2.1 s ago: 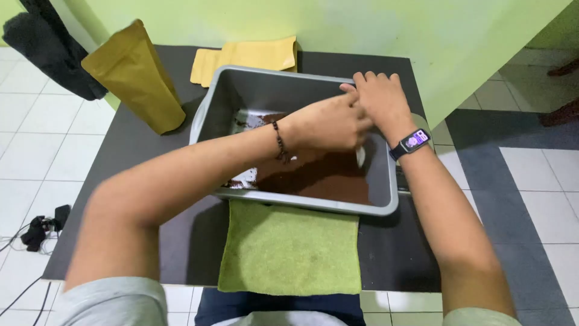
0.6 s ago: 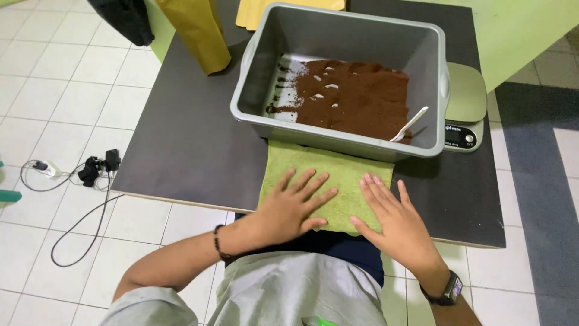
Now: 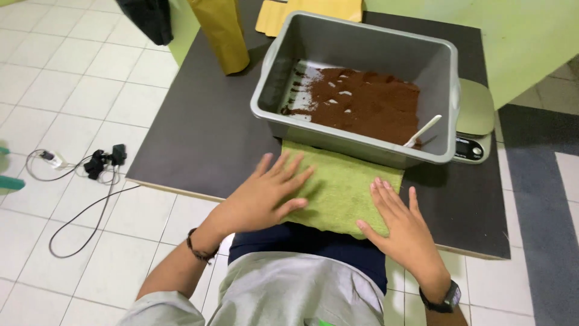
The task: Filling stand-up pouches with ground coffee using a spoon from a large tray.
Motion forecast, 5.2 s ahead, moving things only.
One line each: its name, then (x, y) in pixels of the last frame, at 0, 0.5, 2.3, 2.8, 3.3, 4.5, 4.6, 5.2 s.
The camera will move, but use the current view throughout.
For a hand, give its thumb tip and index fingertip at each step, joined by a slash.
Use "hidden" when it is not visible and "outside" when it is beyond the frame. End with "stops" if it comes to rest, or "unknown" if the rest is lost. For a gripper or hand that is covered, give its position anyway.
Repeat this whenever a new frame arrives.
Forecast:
yellow kraft stand-up pouch: (326, 8) (326, 8) (319, 18) (320, 23) outside (324, 178) (331, 170) (329, 166)
left hand: (298, 203)/(310, 172) (255, 221)/(306, 225) (305, 8)/(291, 4) (299, 13)/(290, 15) outside (262, 166)/(266, 149) (276, 168)/(278, 145) (294, 160)/(280, 139)
right hand: (358, 224)/(371, 182) (362, 238)/(375, 197) unknown

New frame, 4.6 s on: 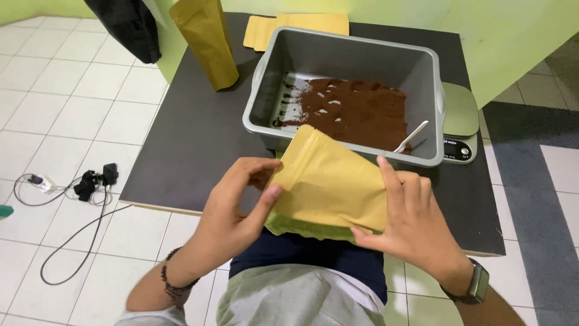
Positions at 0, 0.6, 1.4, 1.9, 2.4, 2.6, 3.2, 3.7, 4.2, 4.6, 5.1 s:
white plastic spoon: (412, 136) (412, 136) (412, 136) (412, 136) (412, 136) (412, 136) (412, 136) (412, 136) (412, 136) (405, 125) (387, 126)
yellow kraft stand-up pouch: (330, 184) (328, 179) (333, 188) (339, 188) (374, 216) (368, 217) (360, 185) (412, 168) (543, 71) (513, 61) (499, 76)
left hand: (278, 188)/(278, 165) (294, 177)/(279, 157) (282, 184)/(277, 187) (293, 191)/(292, 191) (319, 227)/(323, 228) (311, 220)/(308, 226) (314, 215)/(308, 220) (359, 215)/(353, 193) (403, 127)/(417, 99) (405, 120)/(403, 118) (358, 117)/(386, 112)
right hand: (352, 232)/(382, 161) (343, 220)/(378, 163) (363, 223)/(375, 157) (370, 207)/(372, 160) (388, 240)/(378, 182) (394, 240)/(376, 194) (387, 227)/(408, 170) (396, 202)/(449, 140) (500, 90)/outside (460, 81)/(550, 45) (459, 95)/(544, 58)

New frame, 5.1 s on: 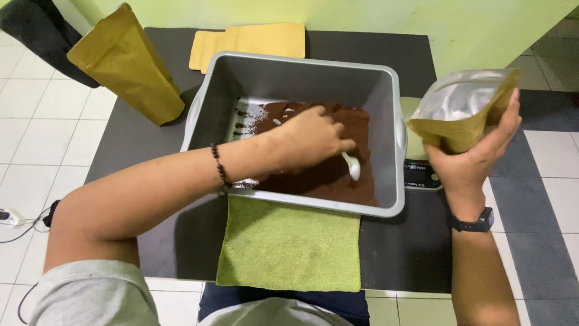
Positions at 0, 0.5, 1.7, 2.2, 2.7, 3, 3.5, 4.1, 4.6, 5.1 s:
white plastic spoon: (350, 162) (327, 144) (357, 121) (314, 92) (334, 160) (324, 163) (301, 124) (346, 94) (342, 132) (319, 162)
yellow kraft stand-up pouch: (464, 113) (428, 119) (409, 150) (439, 145) (444, 160) (430, 158) (411, 156) (430, 157) (447, 169) (425, 167)
left hand: (318, 153)/(348, 145) (309, 135)/(325, 141) (346, 128)/(354, 120) (296, 89)/(295, 94) (328, 153)/(331, 163) (320, 155)/(321, 163) (300, 109)/(297, 128) (311, 98)/(324, 93) (322, 119)/(333, 133) (316, 153)/(318, 163)
right hand: (424, 129)/(512, 98) (419, 148)/(456, 101) (403, 188)/(398, 113) (424, 182)/(440, 114) (425, 200)/(447, 124) (418, 200)/(433, 125) (404, 198)/(408, 126) (420, 198)/(433, 126) (431, 201)/(453, 132) (414, 206)/(428, 132)

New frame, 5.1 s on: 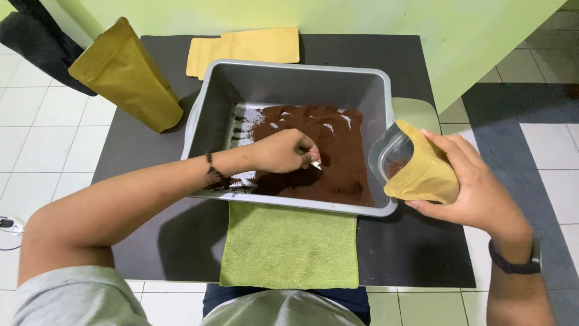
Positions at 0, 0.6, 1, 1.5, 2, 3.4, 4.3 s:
white plastic spoon: (318, 167) (306, 125) (356, 120) (306, 146) (314, 164) (329, 154) (313, 134)
yellow kraft stand-up pouch: (420, 168) (391, 153) (393, 142) (425, 149) (415, 152) (425, 156) (407, 159)
left hand: (314, 157)/(317, 167) (303, 113)/(302, 131) (333, 132)/(341, 116) (282, 139)/(302, 147) (309, 152)/(310, 163) (311, 146)/(328, 155) (307, 122)/(304, 140)
right hand: (411, 206)/(422, 134) (388, 190)/(384, 120) (387, 182)/(390, 108) (412, 186)/(427, 114) (407, 193)/(414, 121) (413, 193)/(427, 120) (398, 199)/(403, 127)

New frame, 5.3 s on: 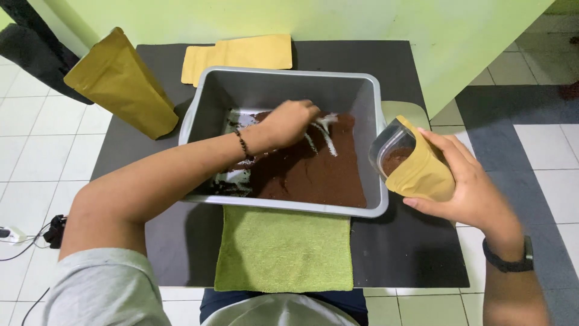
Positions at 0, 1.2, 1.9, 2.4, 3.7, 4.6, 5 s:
white plastic spoon: (318, 122) (336, 134) (330, 70) (318, 106) (322, 176) stops
yellow kraft stand-up pouch: (417, 165) (393, 154) (445, 103) (444, 95) (438, 98) (460, 188) (462, 185)
left hand: (302, 120)/(309, 125) (328, 121)/(333, 133) (301, 70)/(313, 72) (301, 101)/(306, 102) (318, 171)/(324, 175) (322, 174)/(320, 176) (320, 174)/(327, 176)
right hand: (407, 202)/(419, 132) (387, 193)/(386, 122) (444, 120)/(461, 91) (428, 104)/(465, 82) (415, 129)/(483, 81) (419, 207)/(428, 174) (430, 205)/(430, 174)

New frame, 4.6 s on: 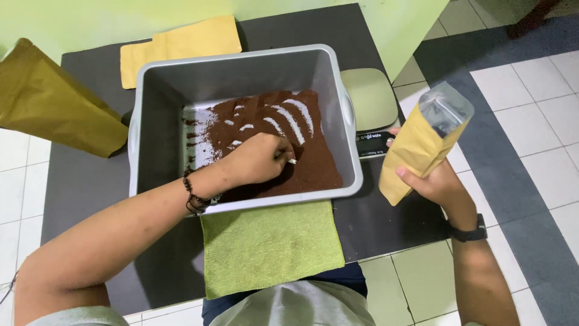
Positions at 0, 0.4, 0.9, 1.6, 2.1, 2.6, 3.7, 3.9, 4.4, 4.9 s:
white plastic spoon: (292, 161) (292, 159) (291, 159) (292, 160) (284, 130) (300, 141) (231, 92) (256, 89) (271, 87) (228, 73)
yellow kraft stand-up pouch: (425, 143) (427, 140) (440, 140) (398, 56) (394, 55) (395, 51) (348, 104) (343, 107) (334, 103) (332, 104)
left hand: (290, 156)/(290, 158) (288, 156)/(296, 157) (288, 156)/(295, 158) (289, 155)/(287, 158) (275, 127)/(276, 126) (284, 136)/(299, 141) (214, 79)/(223, 100) (241, 76)/(250, 86) (259, 104)/(260, 83) (188, 68)/(196, 65)
right hand: (390, 170)/(394, 135) (400, 166)/(396, 134) (411, 159)/(410, 125) (368, 82)/(397, 56) (368, 92)/(418, 47) (381, 91)/(417, 42) (364, 137)/(347, 79) (358, 141)/(339, 82) (349, 135)/(330, 80) (348, 137)/(333, 80)

